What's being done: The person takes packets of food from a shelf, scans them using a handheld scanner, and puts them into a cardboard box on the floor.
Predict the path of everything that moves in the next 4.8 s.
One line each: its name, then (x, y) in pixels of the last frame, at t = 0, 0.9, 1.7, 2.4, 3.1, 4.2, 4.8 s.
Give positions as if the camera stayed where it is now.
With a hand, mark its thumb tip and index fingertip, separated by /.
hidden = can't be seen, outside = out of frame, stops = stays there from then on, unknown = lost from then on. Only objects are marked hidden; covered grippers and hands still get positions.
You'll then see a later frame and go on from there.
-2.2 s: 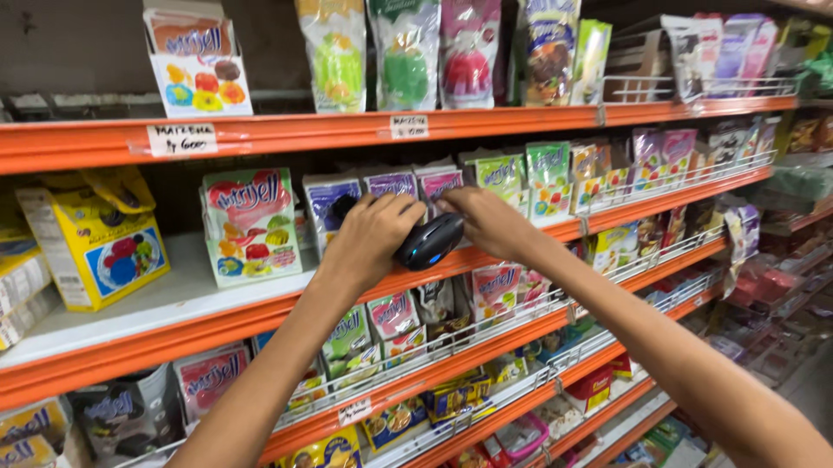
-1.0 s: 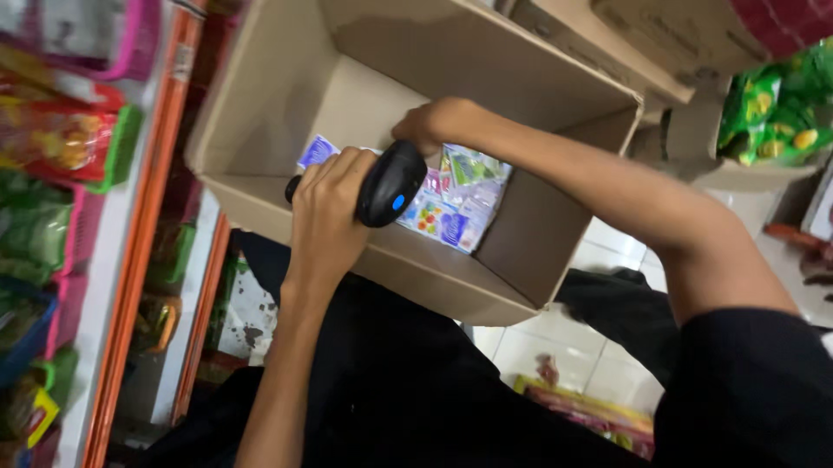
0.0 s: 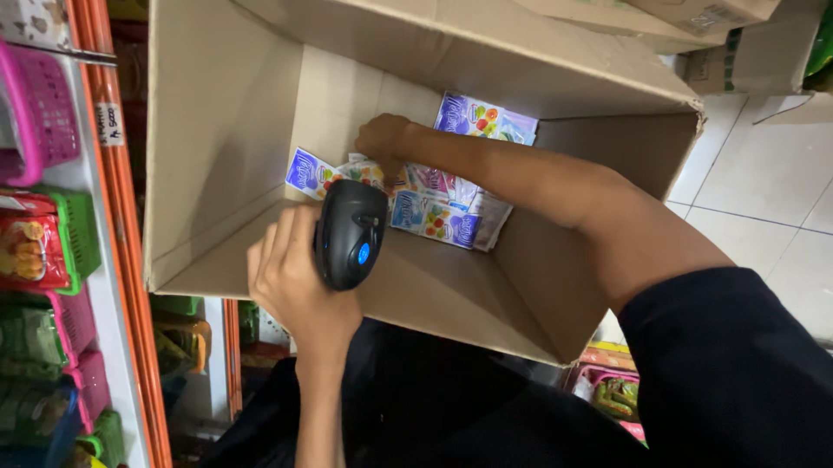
black handheld barcode scanner: (350, 234) (196, 380) outside outside outside outside outside
yellow and white jelly powder packets: (367, 175) (328, 364) outside outside (189, 460) (199, 459) outside
left hand: (340, 240)/(327, 224) (264, 336)/(250, 319) outside outside outside outside outside
right hand: (396, 191)/(384, 158) (369, 381)/(330, 315) outside outside/(158, 452) (196, 465)/(169, 444) (201, 455)/(183, 438) outside

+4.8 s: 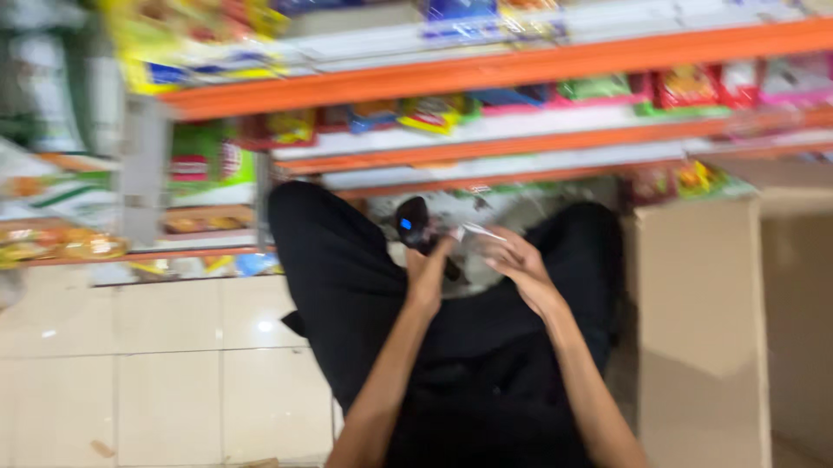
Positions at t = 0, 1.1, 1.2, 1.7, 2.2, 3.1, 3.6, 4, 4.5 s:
black handheld barcode scanner: (415, 224) hidden outside outside outside (234, 186) (807, 393) outside outside

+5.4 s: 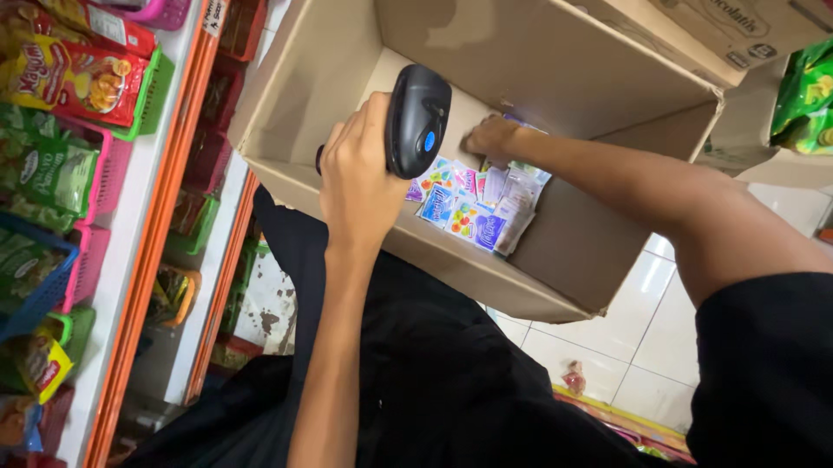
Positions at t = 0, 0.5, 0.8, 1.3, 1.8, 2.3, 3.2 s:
black handheld barcode scanner: (416, 122) (413, 125) (412, 127) (276, 159) (232, 433) (284, 439) outside
purple jelly powder packets: hidden hidden (442, 160) (326, 169) outside outside outside
green jelly powder packet: (526, 170) (456, 165) (460, 177) (460, 177) hidden hidden hidden
left hand: (414, 139)/(392, 117) (416, 139)/(390, 115) (413, 140)/(389, 117) (350, 156)/(364, 168) (286, 411)/(277, 403) (303, 449)/(285, 441) outside
right hand: (504, 172)/(473, 152) (446, 156)/(431, 143) (446, 152)/(428, 136) (440, 91)/(453, 86) outside/(244, 457) (265, 344)/(260, 342) (293, 380)/(257, 360)

